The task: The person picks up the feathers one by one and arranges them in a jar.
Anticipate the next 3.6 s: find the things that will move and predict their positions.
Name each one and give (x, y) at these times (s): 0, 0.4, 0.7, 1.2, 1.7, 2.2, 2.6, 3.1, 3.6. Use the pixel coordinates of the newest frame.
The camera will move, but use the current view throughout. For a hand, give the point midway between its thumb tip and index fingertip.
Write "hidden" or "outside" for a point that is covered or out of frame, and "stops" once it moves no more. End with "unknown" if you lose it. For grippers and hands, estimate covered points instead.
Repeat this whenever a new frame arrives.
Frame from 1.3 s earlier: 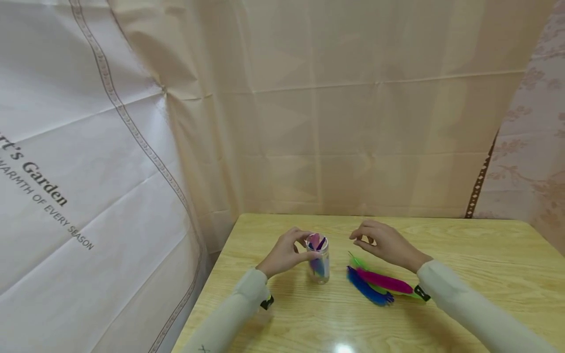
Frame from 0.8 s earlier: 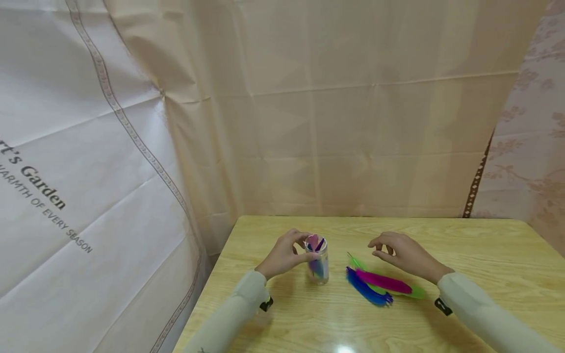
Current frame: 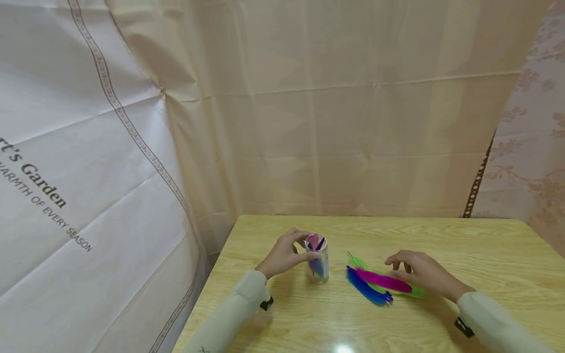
right hand: (389, 268) (391, 276) (394, 282) (397, 288) (400, 285) (398, 279) (399, 283) (400, 282) (397, 271)

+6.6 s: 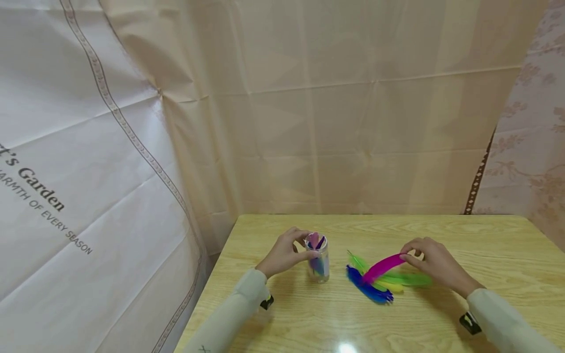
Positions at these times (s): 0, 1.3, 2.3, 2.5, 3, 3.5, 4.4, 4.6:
magenta feather: (383, 266) (381, 257) (375, 241) (372, 239) (366, 232) (361, 226) (352, 219) (349, 218)
right hand: (401, 257) (399, 245) (394, 233) (392, 230) (388, 224) (384, 218) (375, 212) (373, 211)

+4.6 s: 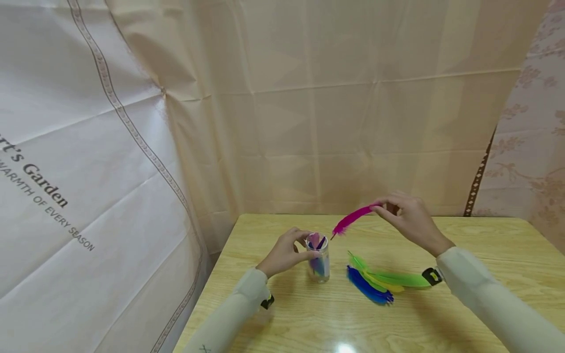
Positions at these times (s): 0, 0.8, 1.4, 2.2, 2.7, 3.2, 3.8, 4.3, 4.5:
magenta feather: (350, 218) (337, 222) (332, 222) (330, 216) (325, 232) (321, 243) (316, 256) stops
right hand: (374, 210) (357, 216) (350, 214) (349, 206) (342, 219) (334, 230) (324, 242) (322, 243) (326, 239)

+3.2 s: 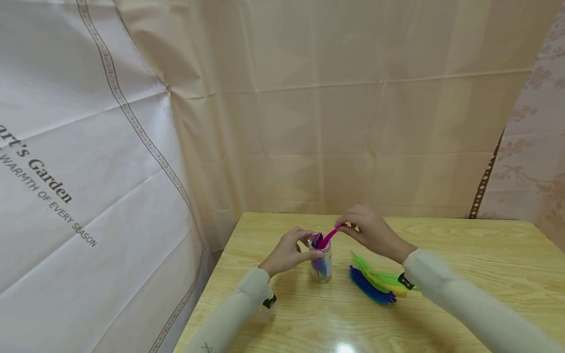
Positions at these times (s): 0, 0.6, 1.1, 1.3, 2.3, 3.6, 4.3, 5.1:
magenta feather: (324, 243) (319, 256) stops
right hand: (338, 230) (327, 242) (325, 243) (329, 240) (357, 243) (394, 258) (407, 273) (415, 280)

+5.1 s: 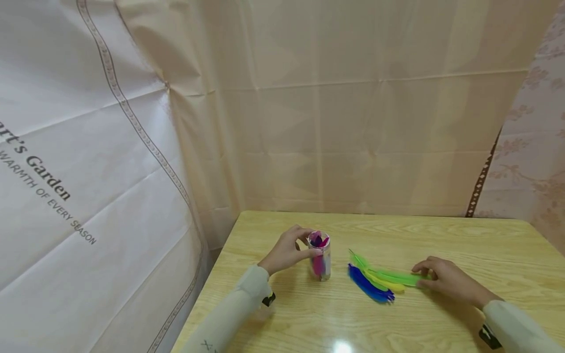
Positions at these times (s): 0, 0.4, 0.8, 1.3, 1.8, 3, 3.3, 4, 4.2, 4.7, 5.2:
light green feather: (403, 278) (404, 280) (402, 279) (401, 270) (398, 265) (395, 260) (394, 259) (389, 255) (388, 253) (384, 245) (383, 247)
right hand: (413, 278) (417, 282) (420, 284) (420, 271) (420, 260) (418, 254) (415, 252) (408, 247) (405, 245) (401, 239) (398, 236)

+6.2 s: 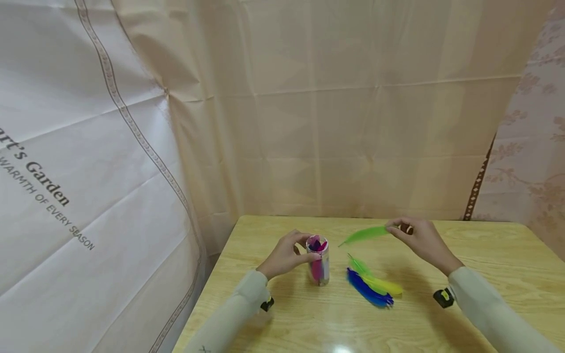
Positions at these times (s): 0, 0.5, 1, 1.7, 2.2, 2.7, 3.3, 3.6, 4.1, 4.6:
light green feather: (365, 233) (358, 229) (350, 225) (342, 223) (338, 228) (331, 234) (323, 242) (321, 244) (317, 249) hidden
right hand: (387, 229) (381, 224) (374, 222) (367, 219) (359, 223) (351, 226) (336, 235) (327, 242) (319, 246) (327, 240)

